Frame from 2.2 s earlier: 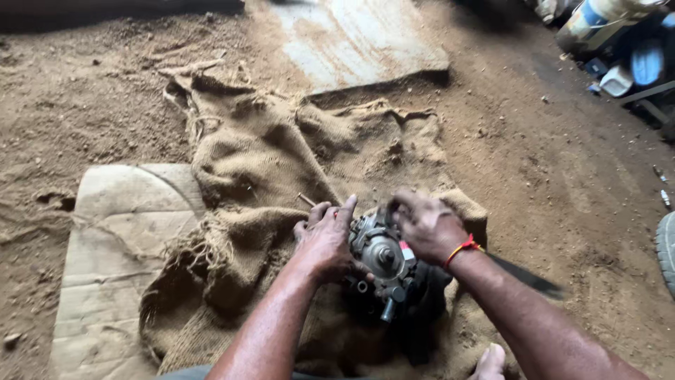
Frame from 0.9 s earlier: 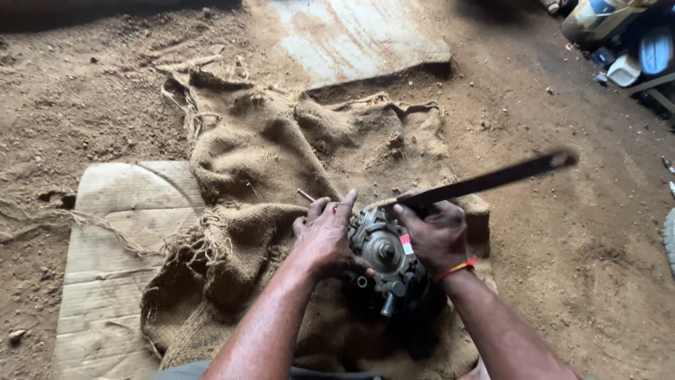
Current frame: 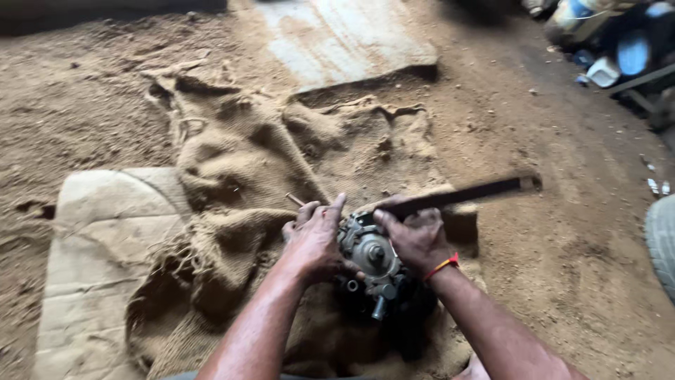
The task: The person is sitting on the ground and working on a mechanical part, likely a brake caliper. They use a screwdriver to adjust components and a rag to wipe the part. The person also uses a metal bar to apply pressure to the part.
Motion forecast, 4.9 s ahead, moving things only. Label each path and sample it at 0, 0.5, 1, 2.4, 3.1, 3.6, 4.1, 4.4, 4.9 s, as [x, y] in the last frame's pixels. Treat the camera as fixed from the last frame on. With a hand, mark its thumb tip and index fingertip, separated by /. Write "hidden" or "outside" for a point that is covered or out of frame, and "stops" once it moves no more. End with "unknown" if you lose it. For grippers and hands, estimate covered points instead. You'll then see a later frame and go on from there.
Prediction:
long flat metal blade: [459, 196] [446, 195] [464, 205] [440, 189] [450, 197] [460, 201] [464, 204] [473, 214] [472, 200]
right hand: [384, 213]/[393, 225] [376, 207]/[380, 212] [387, 210]/[386, 205] [379, 195]/[379, 189] [377, 203]/[376, 198] [376, 211]/[375, 214] [380, 211]/[379, 209] [382, 219]/[380, 215] [382, 222]/[380, 218]

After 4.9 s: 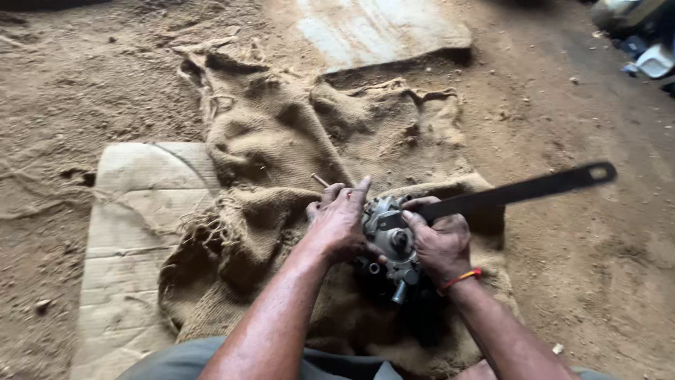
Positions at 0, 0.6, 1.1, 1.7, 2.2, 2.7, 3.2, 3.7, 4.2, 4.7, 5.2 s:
long flat metal blade: [498, 195] [487, 189] [493, 190] [498, 201] [496, 188] [487, 174] [462, 161] [463, 163] [502, 204] [491, 195] [492, 215]
left hand: [378, 266]/[364, 178] [376, 266]/[363, 180] [376, 267]/[360, 178] [378, 268]/[361, 179] [376, 267]/[360, 178] [379, 265]/[359, 178] [378, 267]/[359, 177] [376, 268]/[360, 179] [365, 261]/[361, 175] [370, 247]/[361, 175] [373, 257]/[362, 175]
right hand: [402, 214]/[400, 210] [397, 209]/[399, 214] [401, 209]/[401, 214] [414, 218]/[415, 216] [400, 210]/[400, 215] [400, 209]/[405, 220] [391, 206]/[391, 205] [389, 208]/[388, 208] [402, 229]/[399, 218] [390, 229]/[385, 221] [396, 225]/[387, 216]

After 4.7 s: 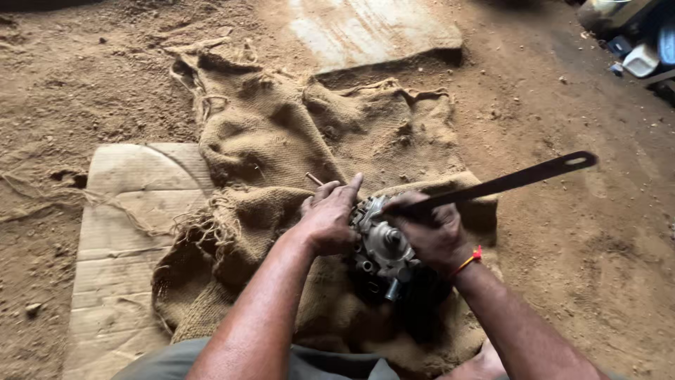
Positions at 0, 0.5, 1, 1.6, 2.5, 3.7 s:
long flat metal blade: [488, 188] [490, 208] [479, 181] [488, 178] [458, 174] [431, 177]
right hand: [387, 224]/[383, 216] [393, 219]/[385, 211] [387, 210]/[386, 201] [389, 208]/[387, 203] [383, 213]/[384, 208] [377, 219]/[389, 222]

